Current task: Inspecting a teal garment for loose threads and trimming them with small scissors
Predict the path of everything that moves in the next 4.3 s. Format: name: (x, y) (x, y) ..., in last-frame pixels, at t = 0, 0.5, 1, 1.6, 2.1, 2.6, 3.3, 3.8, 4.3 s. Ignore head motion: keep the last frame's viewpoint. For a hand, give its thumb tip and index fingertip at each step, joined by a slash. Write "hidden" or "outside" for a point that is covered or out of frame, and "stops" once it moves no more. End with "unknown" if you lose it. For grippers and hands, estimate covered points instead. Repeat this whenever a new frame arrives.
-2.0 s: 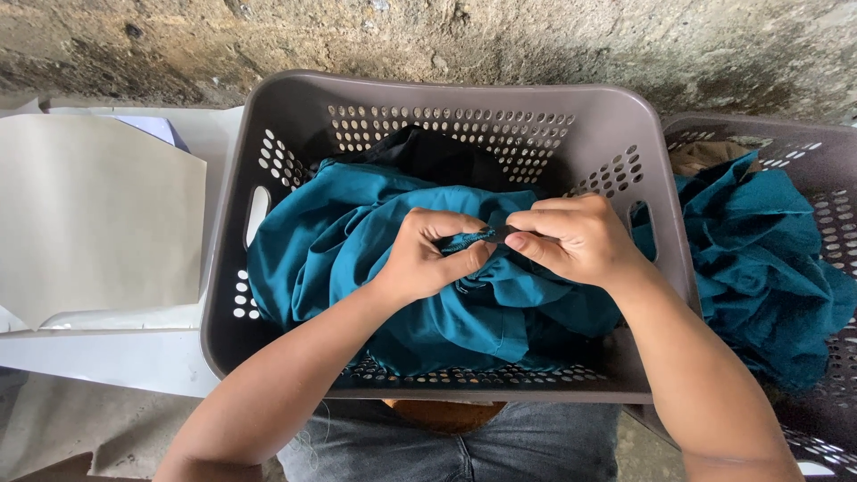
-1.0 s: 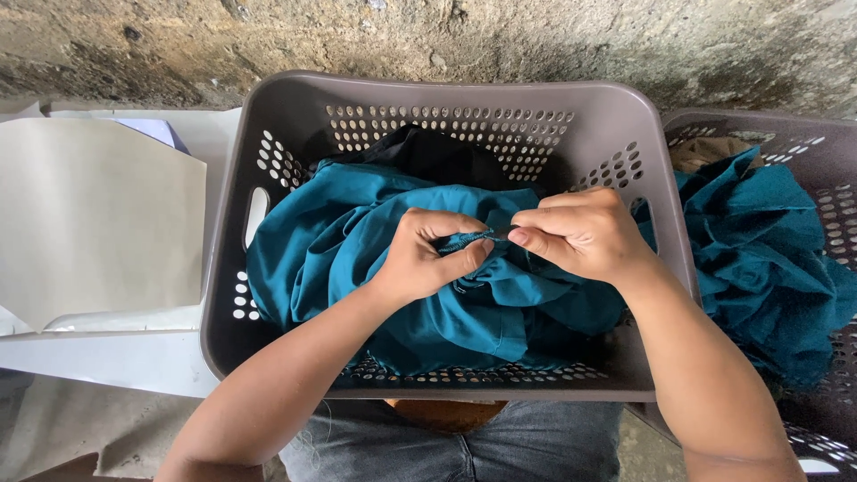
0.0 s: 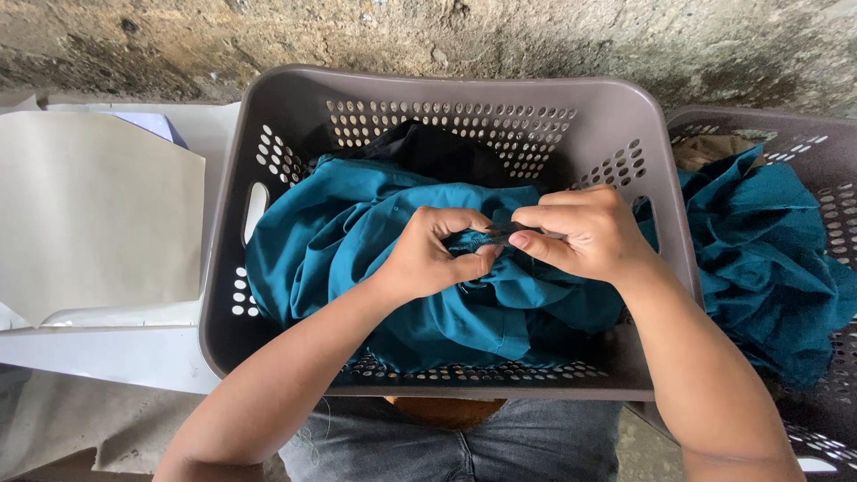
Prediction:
small black thread scissors: (514, 230) (502, 240) (501, 239) (499, 235) (543, 207) (549, 211) (531, 227) (513, 223) (514, 223)
left hand: (499, 244)/(503, 243) (495, 250)/(497, 244) (494, 250)/(499, 248) (481, 238)/(489, 235) (491, 251)/(494, 209) (500, 242)/(499, 211) (506, 246)/(502, 207) (484, 224)/(482, 226) (494, 225)/(494, 217)
right hand: (514, 233)/(510, 224) (506, 237)/(502, 234) (504, 243)/(506, 230) (498, 244)/(503, 225) (509, 202)/(517, 202) (512, 219)/(521, 202) (500, 227)/(508, 231) (512, 226)/(500, 195) (520, 223)/(505, 205)

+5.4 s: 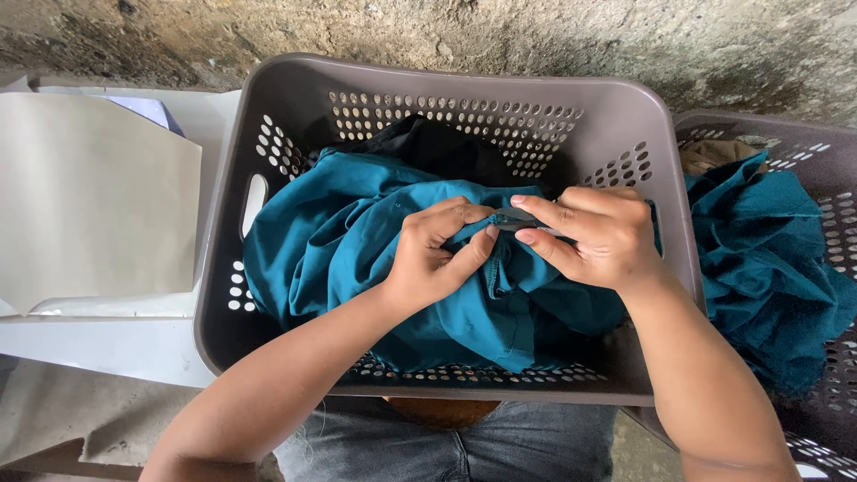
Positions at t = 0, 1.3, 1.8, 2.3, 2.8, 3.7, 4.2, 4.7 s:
small black thread scissors: (525, 220) (543, 206) (517, 214) (517, 218) (521, 214) (523, 217) (529, 220) (532, 212)
left hand: (494, 222)/(503, 224) (493, 223)/(494, 231) (495, 226)/(494, 218) (498, 239)/(496, 222) (495, 214)/(483, 226) (493, 224)/(501, 213) (494, 224)/(501, 208) (488, 217)/(498, 207)
right hand: (526, 223)/(517, 200) (537, 205)/(525, 187) (524, 216)/(510, 201) (524, 219)/(512, 203) (531, 215)/(516, 215) (529, 214)/(511, 207) (535, 209)/(531, 239) (527, 212)/(516, 202)

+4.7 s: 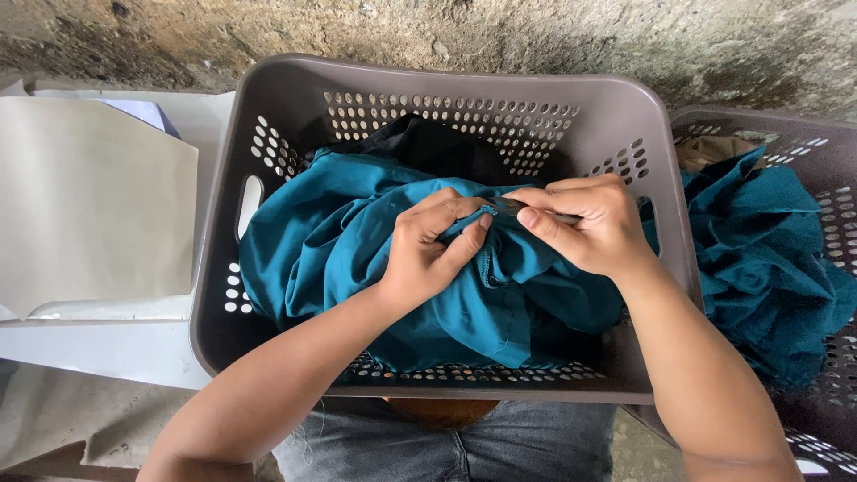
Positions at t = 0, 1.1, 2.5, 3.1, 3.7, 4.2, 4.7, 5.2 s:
left hand: (483, 215)/(493, 205) (489, 221)/(498, 223) stops
right hand: (522, 210)/(512, 200) (514, 213)/(502, 207) (523, 214)/(508, 213) (517, 209)/(498, 209) (523, 216)/(511, 215) stops

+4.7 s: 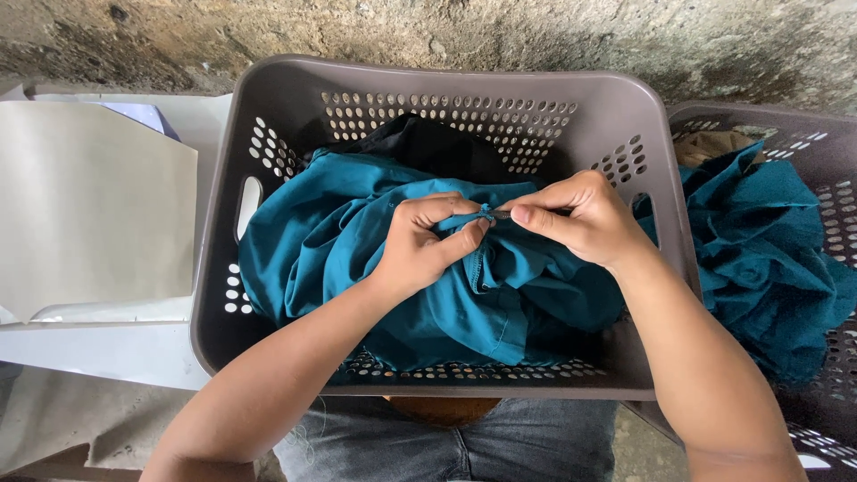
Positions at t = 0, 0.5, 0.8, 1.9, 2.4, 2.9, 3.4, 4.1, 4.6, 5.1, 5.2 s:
small black thread scissors: (517, 214) (517, 214) (516, 217) (516, 221) (512, 218) (509, 221) (540, 202) (515, 211) (508, 212) (500, 213) (501, 215)
left hand: (488, 219)/(492, 223) (488, 221)/(492, 226) (490, 221)/(494, 222) (491, 227)/(497, 229) (490, 227)/(497, 229) (487, 225)/(497, 224) (487, 217)/(495, 202) (488, 215)/(497, 213) (486, 215)/(497, 219) (488, 223)/(493, 226) (486, 222)/(494, 226)
right hand: (523, 215)/(512, 213) (521, 216)/(512, 210) (519, 221)/(511, 215) (520, 224)/(512, 220) (520, 221)/(510, 214) (512, 221)/(504, 217) (525, 209)/(524, 190) (510, 214)/(505, 197) (508, 212)/(499, 202) (502, 216)/(490, 199) (505, 214)/(492, 202)

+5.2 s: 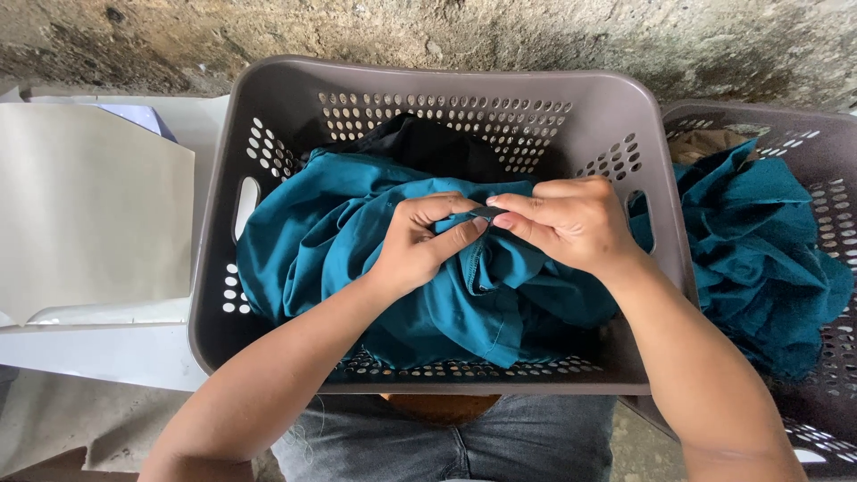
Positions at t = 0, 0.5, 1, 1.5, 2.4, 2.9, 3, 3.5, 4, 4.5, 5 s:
small black thread scissors: (498, 213) (508, 209) (505, 213) (505, 209) (504, 211) (509, 209) (504, 208) (531, 209) (544, 197) stops
left hand: (483, 220)/(491, 224) (483, 215)/(492, 214) (481, 216)/(492, 214) (482, 215)/(491, 216) (481, 222)/(490, 220) (483, 220)/(493, 217) (483, 218)/(492, 212) (487, 217)/(480, 176) (495, 225)/(484, 178) (499, 231)/(488, 178) (492, 221)/(492, 189)
right hand: (502, 212)/(489, 200) (507, 209)/(500, 199) (505, 211)/(498, 203) (506, 206)/(499, 203) (502, 211)/(495, 203) (507, 209)/(502, 196) (506, 208)/(499, 200) (497, 210)/(502, 203) (510, 188)/(504, 198) (508, 190)/(509, 203) (516, 190)/(512, 208)

